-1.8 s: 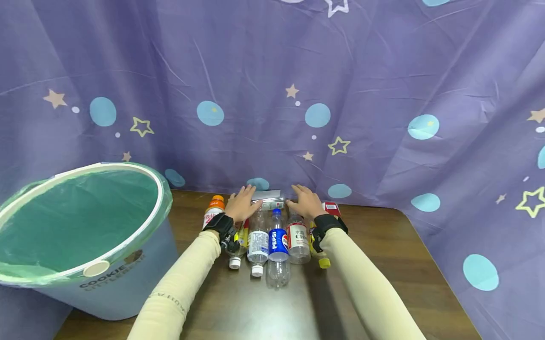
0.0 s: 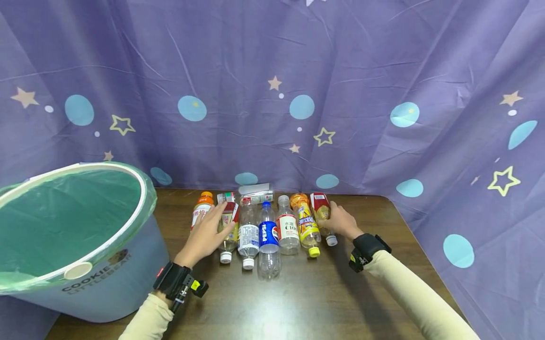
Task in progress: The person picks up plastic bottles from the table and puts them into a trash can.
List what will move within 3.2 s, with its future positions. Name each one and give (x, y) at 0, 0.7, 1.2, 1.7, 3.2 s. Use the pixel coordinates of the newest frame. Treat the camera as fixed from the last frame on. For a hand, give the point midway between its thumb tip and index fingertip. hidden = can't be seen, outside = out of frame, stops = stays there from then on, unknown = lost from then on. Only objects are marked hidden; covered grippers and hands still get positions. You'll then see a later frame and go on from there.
red and yellow label bottle with white cap: (324, 217) (326, 212) (328, 210) (324, 190) (261, 227)
right hand: (330, 215) (334, 220) (339, 219) (332, 198) (273, 225)

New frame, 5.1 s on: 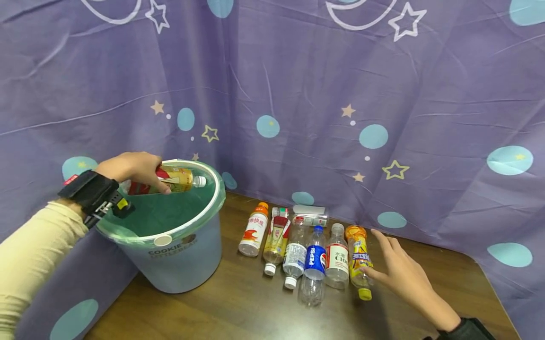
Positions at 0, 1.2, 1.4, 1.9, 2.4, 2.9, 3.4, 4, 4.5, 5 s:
yellow iced tea bottle with yellow cap: (359, 260) (359, 260) (359, 260) (359, 260) (359, 260) (359, 260) (362, 256) (368, 256) (373, 256) (381, 250)
left hand: (166, 184) (182, 188) (187, 178) (222, 161) (263, 193) (280, 213) (282, 234) (281, 247) (279, 251) (280, 253)
right hand: (373, 252) (372, 254) (372, 252) (377, 241) (376, 231) (372, 242) (366, 251) (372, 255) (377, 261) (388, 256)

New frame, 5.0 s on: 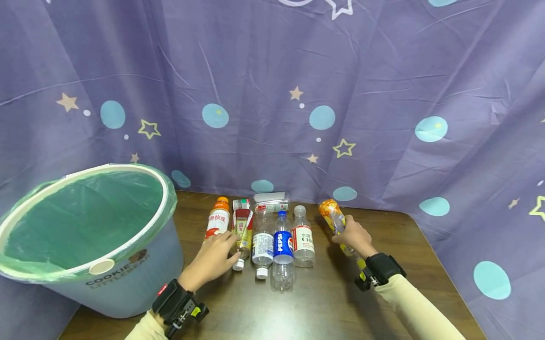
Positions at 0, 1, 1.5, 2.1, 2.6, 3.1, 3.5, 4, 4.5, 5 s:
yellow iced tea bottle with yellow cap: (340, 228) (329, 219) (313, 230) (300, 240) (297, 251) (295, 257) (292, 260) (287, 262) (277, 246) (260, 219)
left hand: (244, 248) (253, 241) (265, 234) (281, 235) (296, 248) (293, 257) (295, 258) (284, 261) (265, 248) (247, 223)
right hand: (346, 232) (338, 226) (325, 234) (312, 245) (307, 255) (302, 260) (297, 264) (296, 263) (313, 250) (320, 254)

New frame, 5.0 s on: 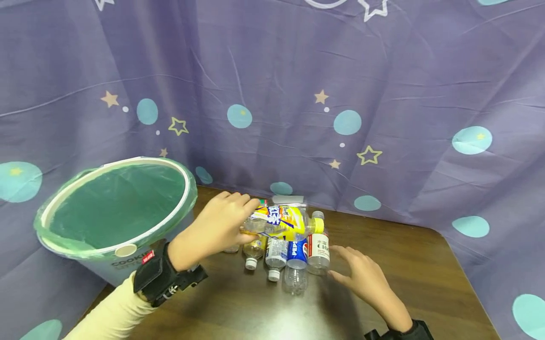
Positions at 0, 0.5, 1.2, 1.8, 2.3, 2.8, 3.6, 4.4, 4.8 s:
yellow iced tea bottle with yellow cap: (274, 221) (251, 175) (171, 132) (134, 153) (117, 165) (133, 182) (138, 230) stops
left hand: (261, 224) (234, 178) (163, 147) (127, 164) (107, 176) (120, 186) (144, 191) (149, 185) (169, 170)
right hand: (335, 263) (336, 271) (336, 276) (333, 279) (332, 282) (331, 284) stops

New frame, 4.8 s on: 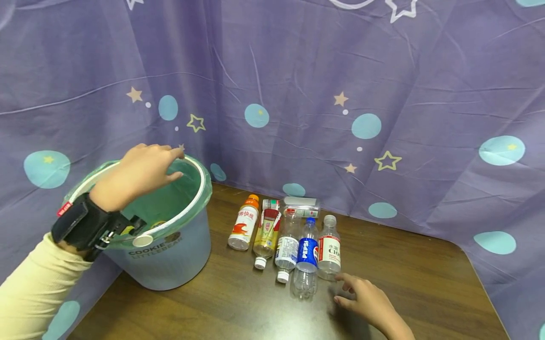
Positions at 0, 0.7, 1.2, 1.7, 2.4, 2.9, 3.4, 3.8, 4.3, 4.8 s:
white and orange bottle with orange cap: (244, 223) (244, 223) (244, 223) (244, 223) (246, 222) (246, 219) (243, 219) (249, 208) (264, 197) (249, 168)
left hand: (186, 167) (229, 168) (261, 190) (264, 206) (250, 216) (251, 219) (248, 221) (254, 209) (270, 194) (259, 159)
right hand: (340, 293) (343, 292) (342, 293) (349, 286) (364, 271) (374, 265) (373, 269) (371, 269) stops

